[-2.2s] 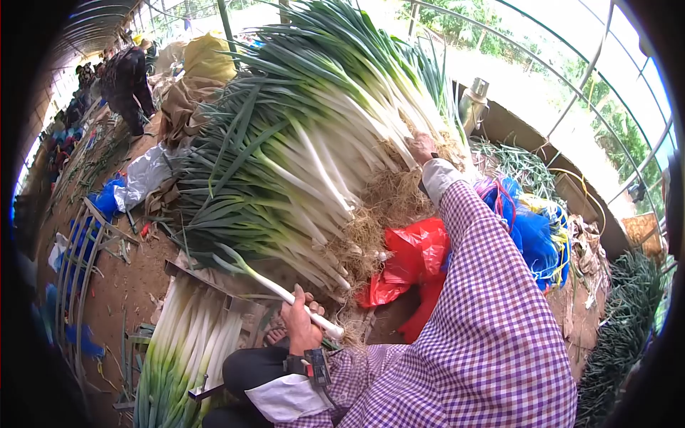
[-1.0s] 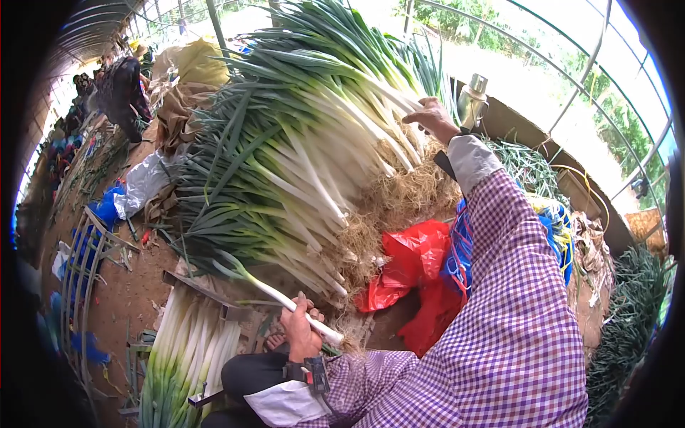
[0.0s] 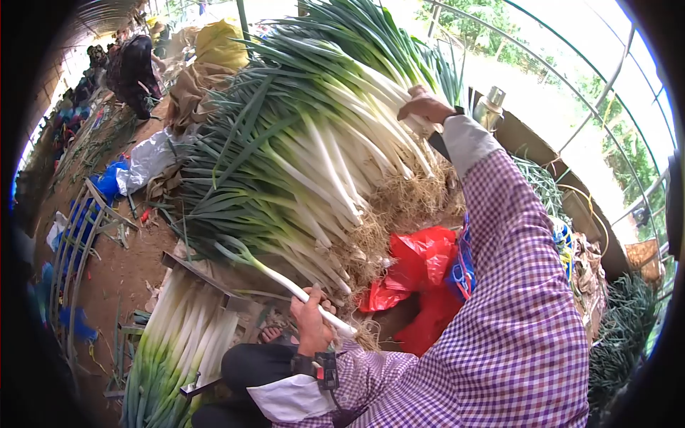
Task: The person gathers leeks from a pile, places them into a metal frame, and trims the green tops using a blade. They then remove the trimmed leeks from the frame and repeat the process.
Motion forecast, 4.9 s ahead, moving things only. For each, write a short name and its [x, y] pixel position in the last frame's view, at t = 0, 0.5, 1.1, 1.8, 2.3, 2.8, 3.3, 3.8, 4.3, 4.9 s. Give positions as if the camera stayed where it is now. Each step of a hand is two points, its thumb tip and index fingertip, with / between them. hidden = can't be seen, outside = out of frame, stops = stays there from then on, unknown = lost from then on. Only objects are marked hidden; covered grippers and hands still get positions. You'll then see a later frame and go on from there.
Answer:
single leek with short leaves: [287, 284] [283, 290] [286, 291] [285, 286] [296, 276] [292, 279] [308, 287] hidden hidden hidden
bunch of leeks: [375, 83] [388, 104] [388, 103] [370, 112] [346, 217] [363, 256] [332, 251] [323, 260] [316, 306] [301, 301]
left hand: [316, 285]/[312, 290] [312, 291]/[308, 295] [313, 292]/[309, 296] [316, 288]/[311, 291] [335, 283]/[330, 280] [328, 282]/[321, 282] [337, 296]/[341, 292] [343, 307]/[357, 297] [314, 330]/[337, 300] [319, 303]/[322, 298]
right hand: [399, 117]/[409, 92] [411, 163]/[424, 146] [419, 151]/[426, 139] [409, 160]/[411, 142] [376, 322]/[370, 292] [404, 338]/[397, 312] [361, 331]/[355, 313] [362, 344]/[358, 320] [382, 396]/[379, 359] [349, 286]/[349, 284]

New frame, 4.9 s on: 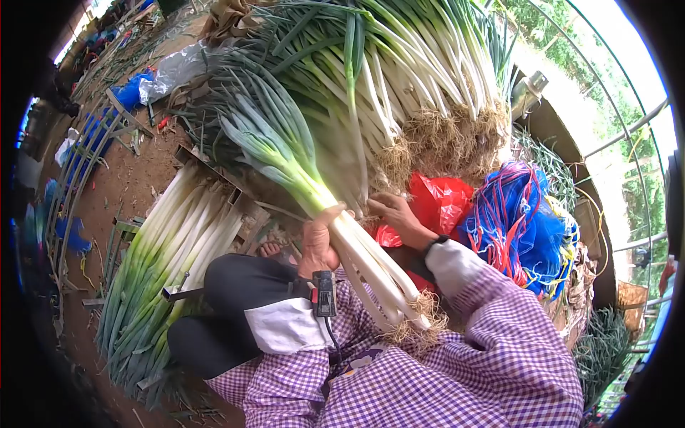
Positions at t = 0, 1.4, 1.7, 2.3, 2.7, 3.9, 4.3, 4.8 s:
bunch of leeks: [319, 201] [334, 219] [332, 215] [334, 215] [343, 221] [344, 226] [352, 229] [352, 213]
left hand: [339, 205]/[341, 204] [354, 224]/[358, 214] [355, 226]/[359, 214] [359, 227]/[361, 219] [359, 228]/[362, 220] [326, 205]/[341, 198] [335, 209]/[351, 204] [348, 202]/[343, 193]
right hand: [369, 200]/[367, 202] [411, 300]/[393, 280] [407, 291]/[391, 284] [400, 263]/[388, 264] [396, 265]/[389, 270] [412, 341]/[407, 296] [438, 326]/[440, 294] [442, 321]/[449, 288]

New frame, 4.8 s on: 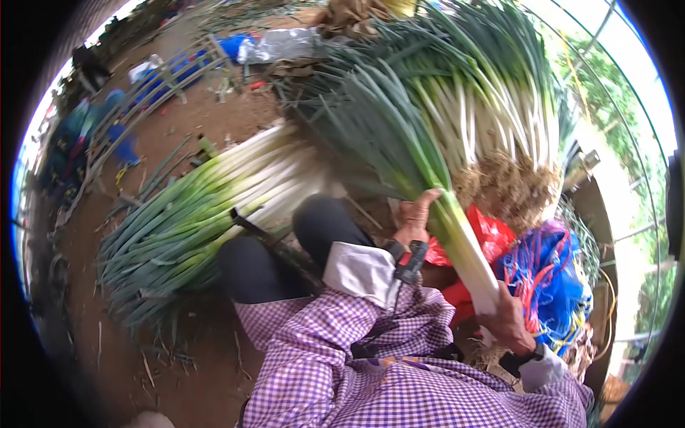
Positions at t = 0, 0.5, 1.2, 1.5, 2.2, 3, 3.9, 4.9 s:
bunch of leeks: [437, 201] [387, 48] [118, 173] [194, 193] [198, 192] [211, 193] [223, 182] [223, 182]
left hand: [439, 190]/[432, 186] [336, 4]/[339, 12] [86, 177]/[91, 173] [178, 189]/[181, 192] [181, 176]/[169, 163] [191, 187]/[179, 187] [204, 204]/[181, 174] [202, 207]/[181, 177]
right hand: [479, 315]/[492, 286] [506, 192]/[522, 138] [201, 135]/[181, 117] [268, 156]/[248, 148] [274, 153]/[266, 148] [269, 159]/[260, 144] [259, 151]/[252, 145] [294, 135]/[292, 132]

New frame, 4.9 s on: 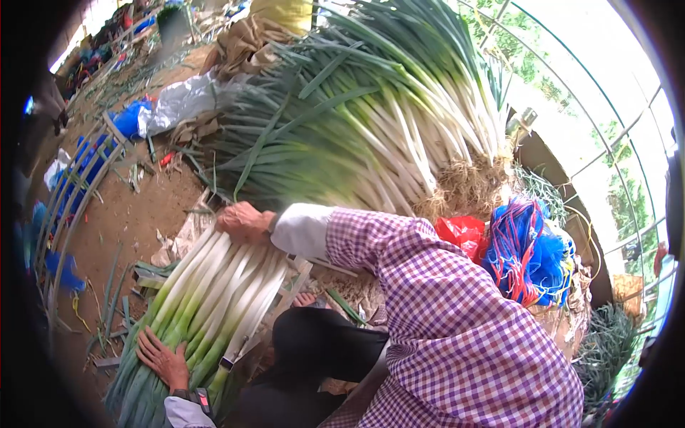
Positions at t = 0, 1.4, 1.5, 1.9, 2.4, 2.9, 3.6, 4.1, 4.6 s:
bunch of leeks: hidden [422, 97] [422, 97] [420, 98] [413, 104] [425, 100] [412, 101] [410, 88] [404, 103]
left hand: [180, 347]/[142, 329] [289, 292]/[253, 267] [313, 294]/[279, 270] [311, 291]/[284, 268] [309, 290]/[286, 269] [308, 290]/[289, 271] [312, 287]/[299, 273] stops
right hand: [235, 233]/[231, 230] [455, 136]/[454, 135] [455, 138]/[453, 137] [442, 143]/[444, 142] [431, 156]/[432, 152] [462, 145]/[466, 129] [449, 149]/[452, 136] [439, 138]/[444, 124] [434, 155]/[439, 136]

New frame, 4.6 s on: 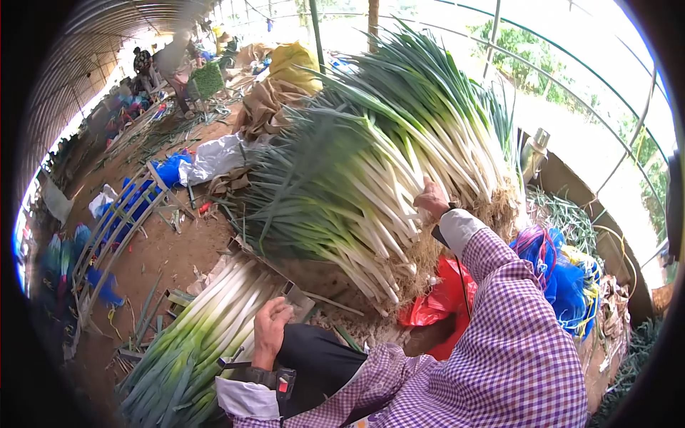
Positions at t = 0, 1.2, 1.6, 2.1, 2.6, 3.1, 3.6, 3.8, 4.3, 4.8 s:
bunch of leeks: [387, 155] [403, 261] [417, 327] [412, 340] [421, 324] [247, 293] [128, 345] [192, 350] [222, 339] [212, 336]
left hand: [289, 310]/[283, 299] [394, 295]/[420, 284] [384, 312]/[415, 291] [393, 322]/[410, 313] [386, 344]/[396, 325] [152, 413]/[152, 366] [93, 380]/[89, 365] [160, 364]/[165, 356] [183, 335]/[195, 333] [187, 334]/[204, 337]
right hand: [418, 200]/[424, 181] [450, 352]/[450, 312] [474, 413]/[473, 375] outside/[486, 396] outside/[516, 381] [426, 399]/[401, 366] [200, 325]/[180, 310] [236, 310]/[220, 301] [255, 295]/[237, 285] [227, 316]/[214, 292]

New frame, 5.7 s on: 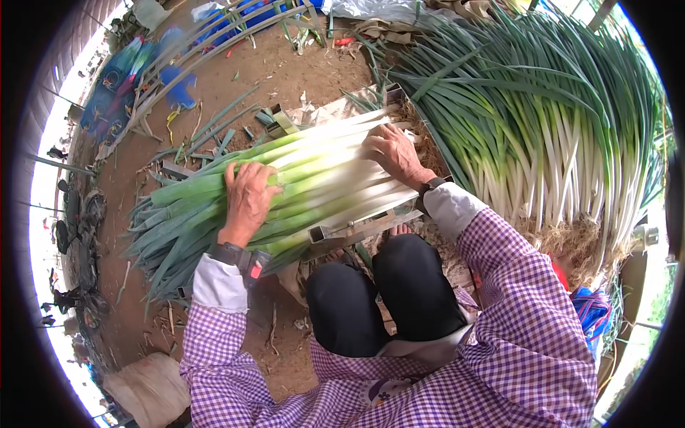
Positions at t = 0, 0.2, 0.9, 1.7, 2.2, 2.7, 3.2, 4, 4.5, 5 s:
left hand: [278, 188]/[273, 174] [263, 188]/[255, 170] [279, 211]/[273, 198] [285, 201]/[260, 158] [286, 200]/[264, 164] stops
right hand: [365, 154]/[367, 147] [365, 152]/[366, 142] [377, 175]/[375, 173] [365, 169]/[363, 138] [363, 168]/[360, 139] [361, 173]/[364, 141] [455, 195]/[459, 172] [497, 270]/[507, 259] [490, 271]/[499, 267] [509, 270]/[509, 265]

